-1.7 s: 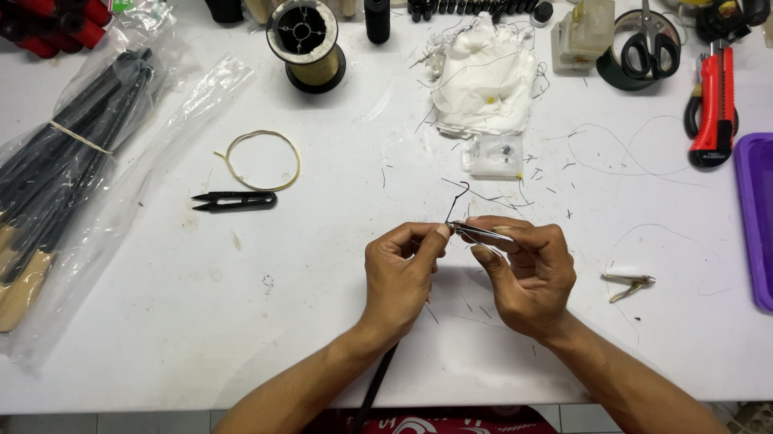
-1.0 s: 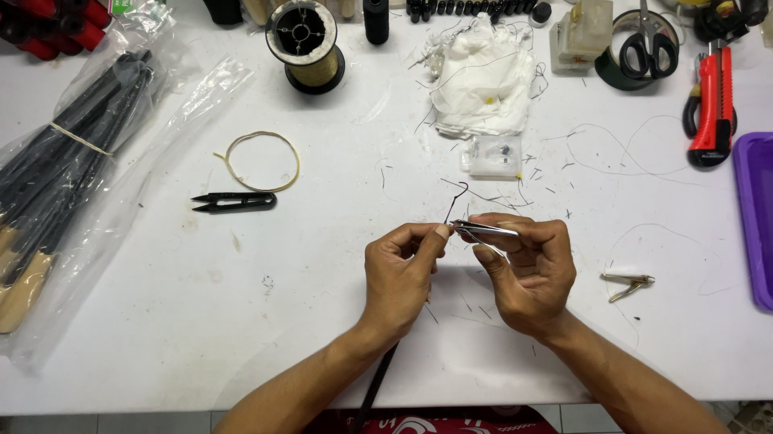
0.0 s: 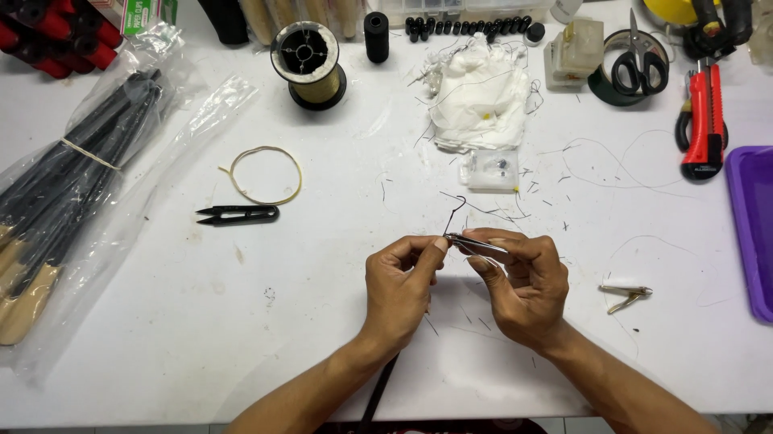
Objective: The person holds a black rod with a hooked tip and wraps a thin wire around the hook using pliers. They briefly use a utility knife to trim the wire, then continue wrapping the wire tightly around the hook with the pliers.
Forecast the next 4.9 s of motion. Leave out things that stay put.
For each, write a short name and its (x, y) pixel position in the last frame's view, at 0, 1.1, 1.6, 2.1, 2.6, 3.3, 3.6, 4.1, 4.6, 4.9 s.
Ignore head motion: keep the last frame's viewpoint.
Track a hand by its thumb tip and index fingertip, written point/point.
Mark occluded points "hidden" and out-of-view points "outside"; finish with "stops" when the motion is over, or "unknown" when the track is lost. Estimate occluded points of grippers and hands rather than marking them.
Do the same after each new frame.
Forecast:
right hand: (475, 258)/(491, 246) (473, 259)/(492, 249) (472, 260)/(490, 250) (472, 259)/(490, 251) (472, 260)/(490, 250) (471, 261)/(491, 251) (469, 260)/(492, 248) (482, 258)/(512, 239) stops

